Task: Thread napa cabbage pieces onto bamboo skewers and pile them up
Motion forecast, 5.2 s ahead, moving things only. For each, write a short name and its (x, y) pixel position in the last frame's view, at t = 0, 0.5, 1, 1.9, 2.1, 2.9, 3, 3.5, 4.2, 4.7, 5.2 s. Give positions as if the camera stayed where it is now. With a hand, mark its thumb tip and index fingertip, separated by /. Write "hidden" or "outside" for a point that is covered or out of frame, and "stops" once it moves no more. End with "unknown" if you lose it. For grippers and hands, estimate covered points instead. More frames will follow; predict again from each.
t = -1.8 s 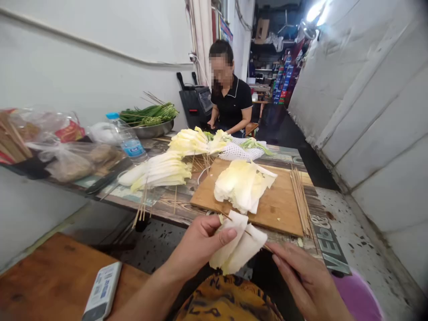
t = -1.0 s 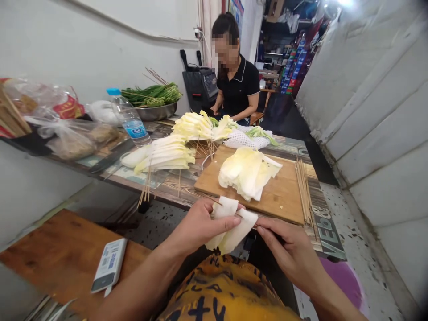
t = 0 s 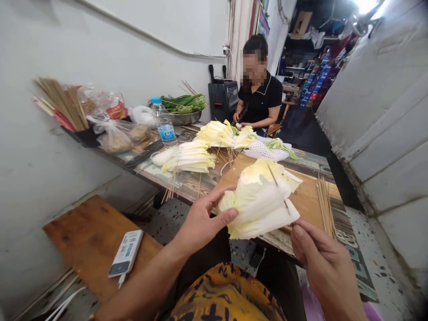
bamboo skewer with cabbage pieces: (262, 205) (207, 171) (297, 261) (306, 255) (304, 253) (283, 256) (283, 256) (294, 281) (295, 280) (294, 282) (296, 285)
long napa cabbage piece: hidden hidden hidden (274, 204) (276, 202) (254, 232) (249, 237) (256, 246) (258, 247) (259, 248) (261, 243)
left hand: (237, 210)/(236, 190) (184, 179)/(186, 162) (258, 201)/(274, 197) (276, 210)/(277, 212) (280, 196)/(283, 196) (254, 202)/(258, 208) (253, 205)/(257, 210) (264, 225)/(260, 230) (267, 226)/(263, 229) (269, 229)/(267, 232) (271, 233)/(268, 232)
right hand: (293, 230)/(287, 226) (239, 186)/(233, 186) (336, 296)/(319, 275) (343, 294)/(328, 273) (341, 292)/(326, 271) (310, 271)/(292, 256) (311, 270)/(294, 254) (333, 303)/(310, 280) (333, 301)/(310, 277) (333, 303)/(310, 278) (335, 305)/(311, 284)

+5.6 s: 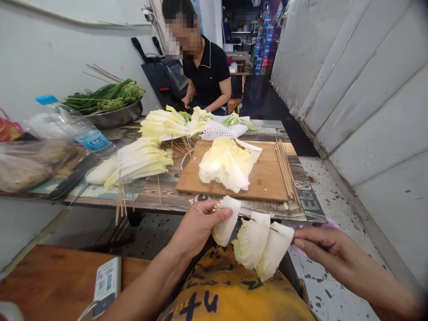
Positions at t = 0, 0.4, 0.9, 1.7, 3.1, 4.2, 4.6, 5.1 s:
bamboo skewer with cabbage pieces: (263, 244) (259, 242) (259, 244) (255, 229) (260, 248) (274, 227) (277, 228) (283, 224)
long napa cabbage piece: (226, 221) (227, 221) (226, 222) (233, 217) (241, 236) (263, 211) (266, 212) (273, 207)
narrow napa cabbage strip: (249, 146) (249, 146) (249, 146) (249, 146) (249, 146) (249, 146) (254, 145) (267, 128)
left hand: (233, 210)/(233, 209) (236, 209)/(236, 209) (237, 217)/(236, 217) (232, 209)/(231, 179) unknown
right hand: (293, 244)/(275, 235) (289, 243)/(271, 235) (289, 244)/(272, 238) (281, 234)/(267, 234) (282, 253)/(275, 262) (307, 235)/(303, 246) (310, 237)/(302, 248) (319, 233)/(306, 241)

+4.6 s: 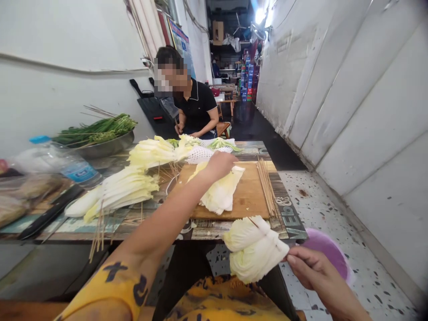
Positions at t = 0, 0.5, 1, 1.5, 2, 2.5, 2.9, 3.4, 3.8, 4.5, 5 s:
bamboo skewer with cabbage pieces: (256, 249) (263, 242) (243, 256) (235, 256) (238, 256) (238, 262) (229, 258) (206, 243) (128, 242) (100, 186) (119, 185)
long napa cabbage piece: (245, 232) (252, 227) (234, 237) (229, 237) (231, 237) (230, 241) (224, 242) (211, 224) (143, 219) (104, 180) hidden
narrow napa cabbage strip: (234, 166) (244, 150) (215, 223) (209, 226) (215, 225) (219, 227) (218, 232) (204, 214) (142, 208) (103, 174) hidden
left hand: (234, 165)/(235, 166) (243, 152)/(243, 156) (220, 216)/(223, 218) (214, 218)/(218, 220) (221, 218)/(225, 217) (224, 222)/(230, 221) (227, 225)/(229, 229) (191, 234)/(205, 221) (124, 217)/(145, 205) (80, 170)/(78, 166) (112, 170)/(101, 163)
right hand: (286, 255)/(282, 268) (293, 250)/(285, 260) (277, 258)/(267, 263) (268, 257)/(259, 263) (270, 257)/(264, 267) (271, 261)/(271, 278) (265, 256)/(258, 263) (248, 236)/(247, 244) (183, 224)/(189, 230) (120, 187)/(125, 182) (257, 184)/(256, 184)

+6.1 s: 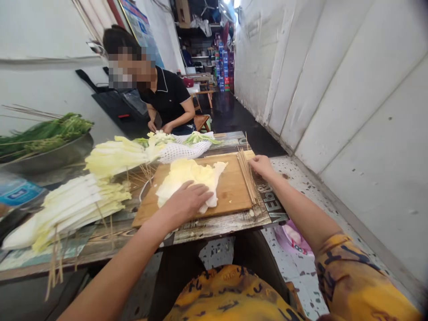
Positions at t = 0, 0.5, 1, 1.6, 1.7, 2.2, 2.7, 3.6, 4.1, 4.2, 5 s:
bamboo skewer: (245, 161) (240, 153) (216, 220) (220, 222) (221, 222) (221, 222) (228, 229) (227, 235) (225, 234) (221, 236) (244, 226)
tapered napa cabbage piece: (184, 189) (181, 200) (177, 217) (179, 238) (178, 241) (178, 244) (179, 244) (179, 254) (183, 250) (188, 252) (224, 235)

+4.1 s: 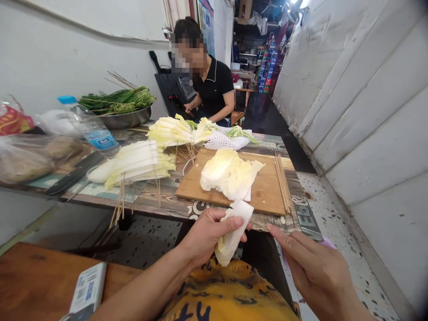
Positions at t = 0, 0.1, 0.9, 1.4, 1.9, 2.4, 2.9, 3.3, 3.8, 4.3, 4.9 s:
bamboo skewer: (273, 232) (269, 232) (287, 231) (305, 236) (306, 236) (274, 245) (285, 244) (288, 245) (286, 245) (288, 245) (290, 248)
tapered napa cabbage piece: (233, 231) (238, 235) (269, 233) (285, 230) (284, 230) (262, 257) (273, 249) (278, 250) (280, 251) (280, 250) (283, 253)
ragged napa cabbage piece: hidden hidden hidden (233, 187) (239, 161) (238, 239) (242, 234) (237, 237) (238, 236) (237, 234) (237, 231)
left hand: (246, 219)/(249, 228) (247, 221)/(250, 231) (253, 226)/(258, 221) (240, 205)/(247, 195) (218, 147)/(222, 150) (240, 206)/(239, 217) (240, 215)/(243, 218) (240, 213)/(241, 217) (242, 216)/(243, 220) (243, 216)/(241, 220) (245, 220)/(240, 224)
right hand: (285, 243)/(267, 227) (282, 242)/(263, 227) (293, 240)/(283, 236) (309, 243)/(302, 238) (309, 244)/(301, 239) (282, 251)/(269, 247) (294, 254)/(278, 245) (301, 254)/(283, 246) (302, 257)/(284, 248) (303, 257)/(289, 259) (306, 259)/(293, 263)

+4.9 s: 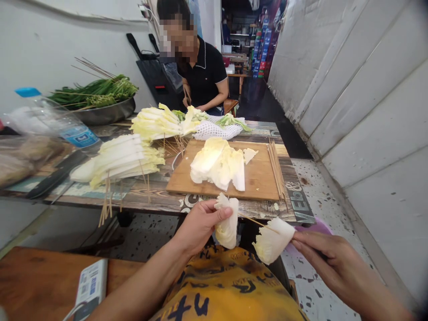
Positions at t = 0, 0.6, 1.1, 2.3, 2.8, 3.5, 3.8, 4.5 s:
bamboo skewer: (281, 235) (281, 231) (283, 234) (282, 237) (271, 231) (296, 218) (299, 221) (280, 234)
tapered napa cabbage piece: (274, 240) (272, 237) (274, 239) (273, 246) (256, 240) (275, 227) (278, 226) (267, 249)
ragged napa cabbage piece: (226, 221) (227, 221) (228, 219) (231, 225) (239, 229) (266, 208) (268, 208) (250, 239)
white-stemmed napa cabbage piece: (237, 171) (237, 171) (237, 171) (237, 171) (237, 171) (239, 167) (252, 160) (231, 221)
left hand: (234, 210)/(230, 214) (235, 209)/(236, 211) (236, 212)/(233, 220) (241, 220)/(234, 230) (251, 227)/(251, 229) (241, 188)/(246, 186) (245, 166)/(253, 166) (238, 213)/(239, 210)
right hand: (296, 244)/(284, 248) (293, 238)/(280, 239) (296, 243)/(281, 240) (293, 246)/(274, 238) (270, 233)/(256, 232) (298, 221)/(287, 224) (300, 226)/(291, 230) (285, 242)/(270, 242)

